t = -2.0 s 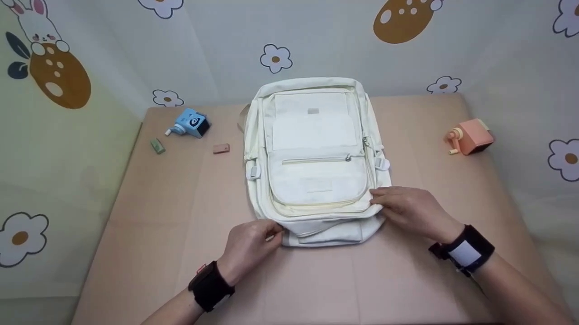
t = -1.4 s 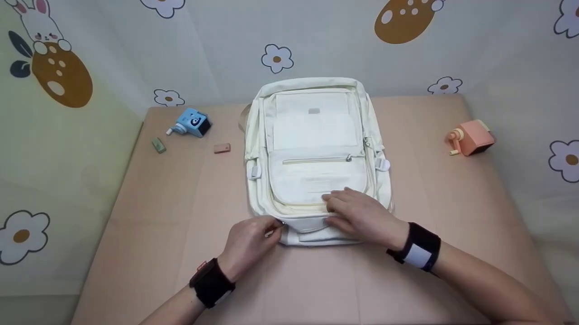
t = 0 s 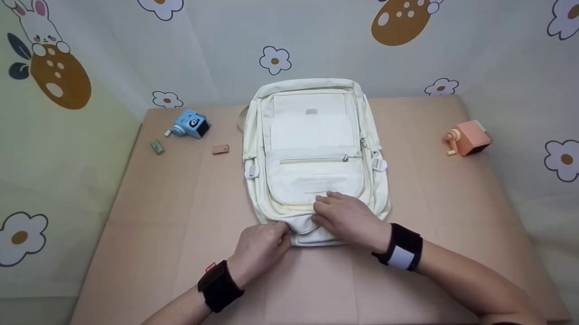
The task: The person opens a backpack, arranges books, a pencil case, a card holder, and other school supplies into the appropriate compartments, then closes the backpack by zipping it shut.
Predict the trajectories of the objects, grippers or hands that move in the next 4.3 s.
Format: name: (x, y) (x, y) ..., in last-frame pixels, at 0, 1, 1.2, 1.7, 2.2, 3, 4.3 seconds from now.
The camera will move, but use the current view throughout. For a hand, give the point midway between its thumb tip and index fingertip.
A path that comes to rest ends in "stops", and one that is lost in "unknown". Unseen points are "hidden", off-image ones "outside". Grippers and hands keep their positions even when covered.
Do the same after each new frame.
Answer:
left hand: (283, 239) (276, 239) (285, 239) (307, 239) (301, 236) (278, 205) (278, 206)
right hand: (314, 221) (315, 204) (315, 206) (317, 211) (319, 211) (317, 212) (352, 223)

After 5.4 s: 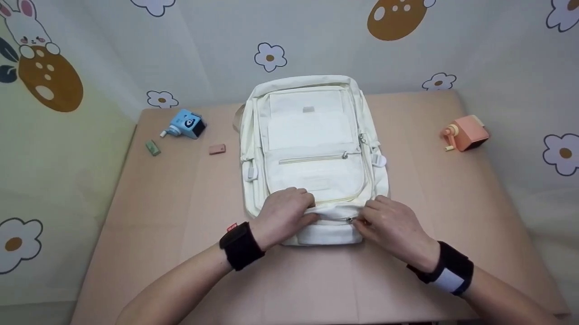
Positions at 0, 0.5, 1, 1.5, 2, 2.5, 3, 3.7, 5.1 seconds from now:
left hand: (311, 219) (309, 222) (309, 223) (334, 221) (330, 215) (331, 218) (332, 218) (358, 212) (356, 215)
right hand: (356, 225) (369, 223) (383, 216) (383, 217) (384, 216) (394, 203) (395, 192) (394, 193) (381, 152)

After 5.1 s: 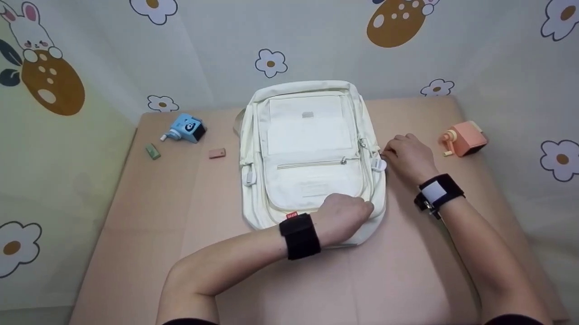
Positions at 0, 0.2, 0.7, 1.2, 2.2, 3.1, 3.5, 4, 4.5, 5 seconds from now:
left hand: (355, 220) (355, 219) (349, 200) (352, 155) (348, 155) (354, 178) (344, 194) (344, 194) (345, 196) (322, 220)
right hand: (380, 156) (381, 155) (369, 144) (359, 147) (369, 156) (368, 167) (370, 167) (376, 178) (375, 185) (374, 187)

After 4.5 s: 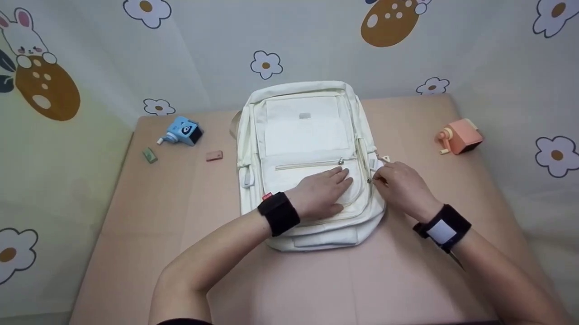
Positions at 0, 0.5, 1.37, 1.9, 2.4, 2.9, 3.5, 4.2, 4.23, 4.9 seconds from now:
left hand: (343, 196) (320, 221) (318, 219) (316, 222) (302, 221) (302, 218) (302, 219) (276, 222) stops
right hand: (372, 184) (371, 187) (376, 204) (375, 206) (375, 205) (369, 212) (355, 220) (355, 221) (354, 221) (323, 226)

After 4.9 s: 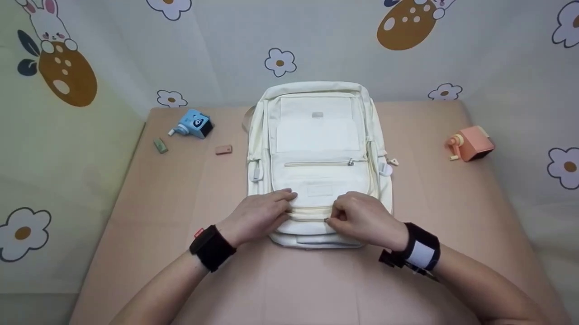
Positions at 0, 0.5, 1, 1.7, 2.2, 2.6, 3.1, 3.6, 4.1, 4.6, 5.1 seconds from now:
left hand: (285, 217) (280, 217) (269, 206) (271, 208) (271, 208) (270, 207) (289, 231) (283, 227) (271, 222) (275, 225) (268, 216)
right hand: (330, 225) (319, 225) (316, 227) (311, 214) (351, 220) (349, 220) (349, 219) (349, 219) (350, 220) (327, 224) (327, 224)

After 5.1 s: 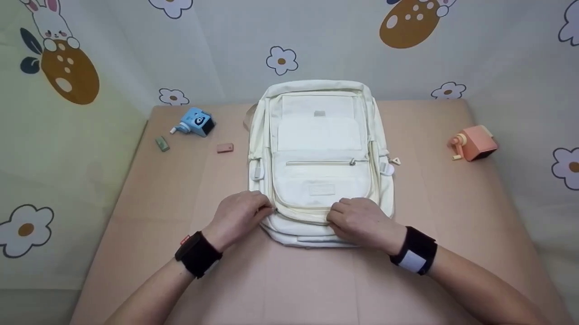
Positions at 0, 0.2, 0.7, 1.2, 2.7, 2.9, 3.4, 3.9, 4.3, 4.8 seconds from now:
left hand: (268, 214) (262, 203) (259, 199) (259, 200) (257, 163) (257, 157) (257, 152) (260, 155) (282, 186) (282, 190)
right hand: (328, 223) (328, 223) (325, 223) (298, 223) (299, 220) (299, 220) (299, 220) (322, 222) (331, 219) (334, 197)

